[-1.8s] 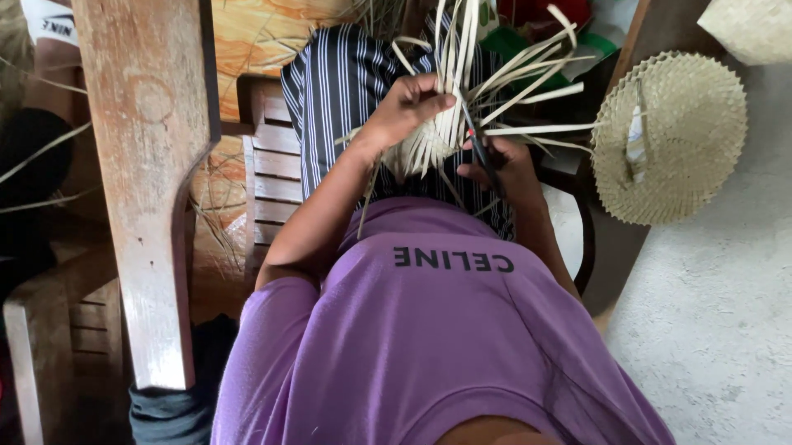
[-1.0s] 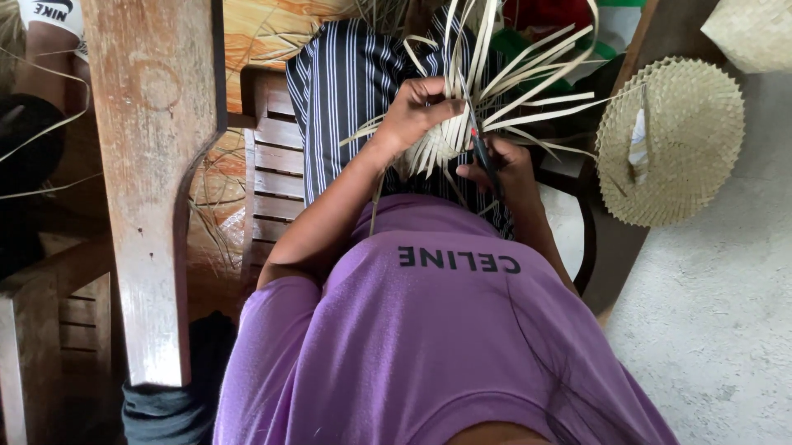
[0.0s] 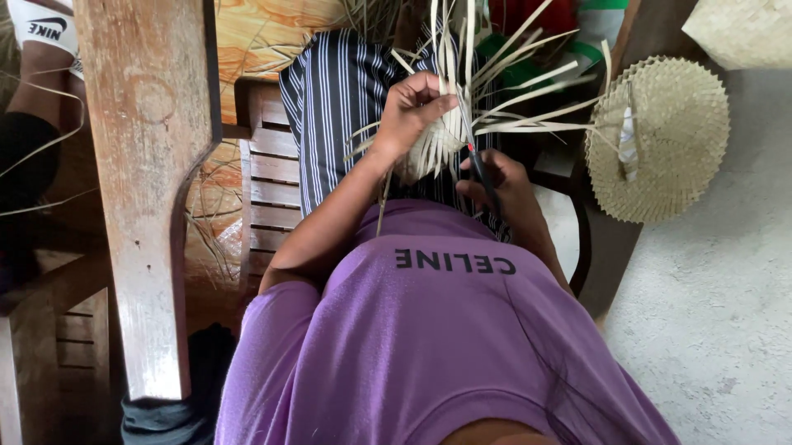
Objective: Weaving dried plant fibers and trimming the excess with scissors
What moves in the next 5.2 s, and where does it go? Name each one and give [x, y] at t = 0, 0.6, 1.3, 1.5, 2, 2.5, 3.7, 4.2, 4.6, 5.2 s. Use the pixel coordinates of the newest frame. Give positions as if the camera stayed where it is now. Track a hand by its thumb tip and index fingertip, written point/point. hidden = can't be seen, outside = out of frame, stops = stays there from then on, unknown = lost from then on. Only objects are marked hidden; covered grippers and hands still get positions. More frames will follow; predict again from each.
right hand: [458, 184]/[465, 170] [455, 177]/[461, 159] [452, 172]/[460, 161] [453, 171]/[461, 160] [451, 172]/[461, 160] [454, 173]/[461, 162] [446, 176]/[451, 161] [449, 172]/[458, 162] [445, 175]/[454, 160] [446, 167]/[454, 159]

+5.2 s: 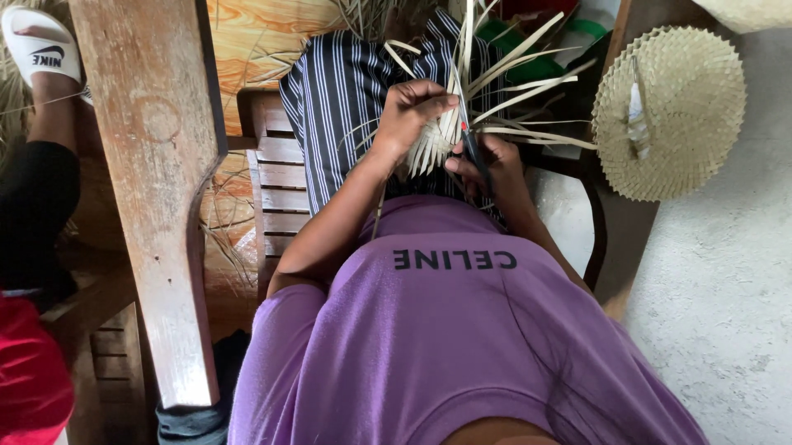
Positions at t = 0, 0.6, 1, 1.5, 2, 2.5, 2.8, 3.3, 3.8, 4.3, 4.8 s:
small woven straw basket with loose strands: [434, 136] [430, 128] [421, 115] [430, 114] [421, 125] [403, 134] [399, 137] [398, 135] [399, 134] [385, 122] [418, 110]
black-handled scissors with red pivot: [467, 130] [466, 122] [461, 108] [470, 135] [455, 123] [434, 124] [430, 125] [429, 120] [427, 117] [484, 81] [470, 79]
left hand: [455, 102]/[456, 104] [448, 90]/[448, 93] [446, 99]/[440, 93] [454, 84]/[454, 88] [445, 92]/[448, 100] [423, 97]/[421, 109] [414, 98]/[417, 109] [413, 96]/[418, 99] [412, 97]/[417, 100] [354, 66]/[357, 59] [409, 100]/[378, 59]
right hand: [448, 162]/[456, 153] [448, 157]/[452, 141] [446, 140]/[448, 119] [455, 169]/[457, 153] [440, 159]/[441, 139] [425, 161]/[422, 141] [420, 163]/[419, 142] [418, 160]/[419, 141] [417, 160]/[418, 137] [439, 116]/[458, 87] [422, 121]/[455, 72]

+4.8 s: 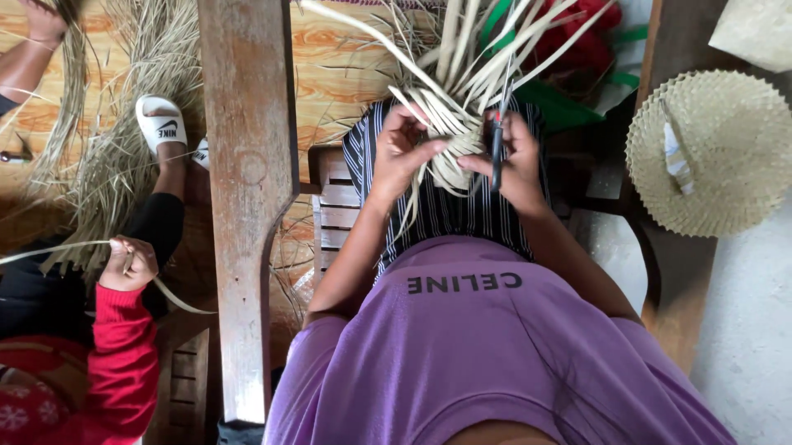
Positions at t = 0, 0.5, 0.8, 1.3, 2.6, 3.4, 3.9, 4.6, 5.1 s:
small woven straw basket with loose strands: [454, 151] [463, 151] [474, 162] [476, 163] [472, 161] [472, 162] [476, 159] [487, 145] [478, 154]
black-handled scissors with red pivot: [500, 124] [524, 124] [525, 127] [527, 122] [525, 120] [520, 114] [528, 113] [549, 123] [530, 139]
left hand: [445, 142]/[420, 112] [467, 150]/[465, 131] [472, 148]/[465, 119] [469, 125]/[462, 113] [460, 123]/[454, 118] [444, 97]/[444, 98] [445, 83]/[441, 89] [480, 130]/[473, 97] [489, 143]/[472, 114]
right hand: [458, 160]/[486, 119] [474, 161]/[503, 120] [475, 164]/[502, 120] [473, 157]/[492, 115] [470, 158]/[492, 127] [489, 155]/[492, 123] [498, 154]/[489, 118] [494, 155]/[531, 117] [478, 159]/[513, 138]

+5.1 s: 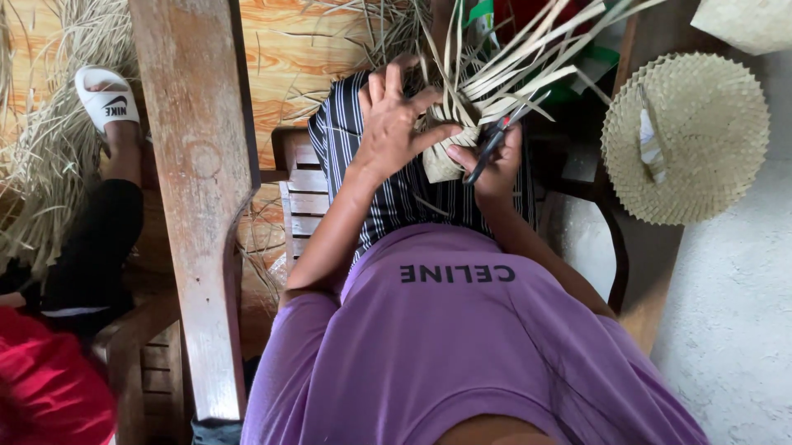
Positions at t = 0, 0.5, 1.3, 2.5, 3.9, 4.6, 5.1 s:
small woven straw basket with loose strands: [449, 142] [447, 145] [446, 164] [434, 173] [438, 161] stops
black-handled scissors with red pivot: [504, 126] [496, 126] [504, 156] [452, 86] [480, 147] stops
left hand: [461, 131]/[443, 97] [464, 119]/[438, 97] [466, 130]/[459, 121] [468, 144]/[468, 137] [463, 119]/[453, 125] [466, 112]/[465, 108] [467, 113]/[461, 115]
right hand: [449, 148]/[487, 125] [450, 147]/[484, 123] [467, 173]/[503, 142] [431, 111]/[442, 87] [467, 187]/[475, 157] [468, 175]/[475, 161] [466, 178]/[474, 164]

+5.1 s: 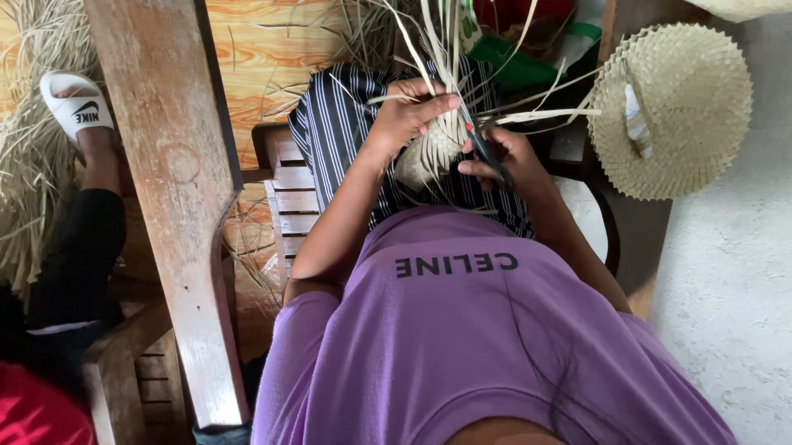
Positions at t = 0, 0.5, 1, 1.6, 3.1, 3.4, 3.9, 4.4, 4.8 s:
black-handled scissors with red pivot: [471, 131] [473, 128] [472, 130] [472, 131] [469, 128] [475, 123] [487, 123] [480, 123] [479, 120]
left hand: [457, 101]/[450, 103] [459, 102]/[452, 100] [455, 104]/[451, 98] [451, 100]/[452, 97] [450, 98]/[451, 98] [448, 95]/[453, 89] [460, 79]/[457, 74] [463, 76]/[461, 84] [468, 85]/[466, 91]

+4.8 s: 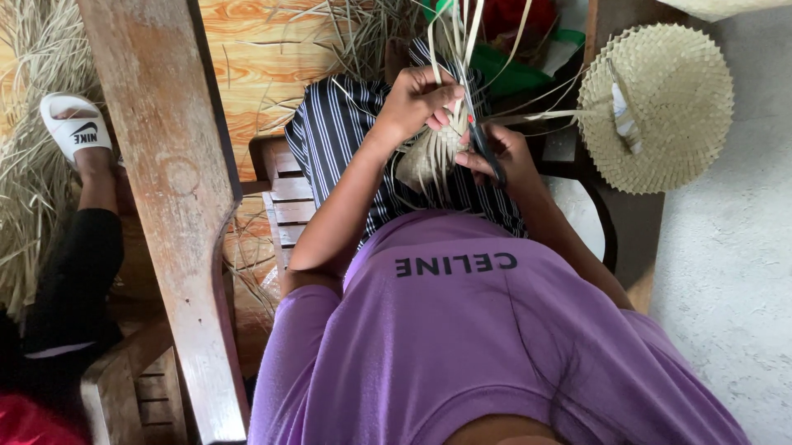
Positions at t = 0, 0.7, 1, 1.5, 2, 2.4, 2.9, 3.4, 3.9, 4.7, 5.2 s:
small woven straw basket with loose strands: [433, 151] [432, 152] [431, 148] [439, 146] [436, 144] [433, 137] [452, 140] [448, 142] [445, 144] [431, 133] [442, 141]
black-handled scissors with red pivot: [473, 124] [471, 124] [478, 118] [486, 125] [483, 121] [476, 116] [487, 122] [481, 121] [479, 123] [496, 107] [502, 98]
left hand: [460, 90]/[459, 96] [459, 93]/[461, 97] [460, 97]/[462, 83] [471, 80]/[476, 82] [474, 81]/[469, 91] [467, 92]/[465, 102] [477, 91]/[474, 102] [477, 94]/[469, 111] [473, 94]/[467, 112] [391, 76]/[401, 77] [450, 106]/[439, 92]
right hand: [456, 158]/[463, 147] [456, 160]/[464, 147] [462, 150]/[468, 141] [472, 154]/[475, 145] [467, 152]/[473, 143] [465, 158]/[464, 131] [472, 160]/[476, 140] [467, 159]/[472, 137] [464, 159]/[469, 140] [461, 137]/[479, 107] [457, 136]/[477, 116]

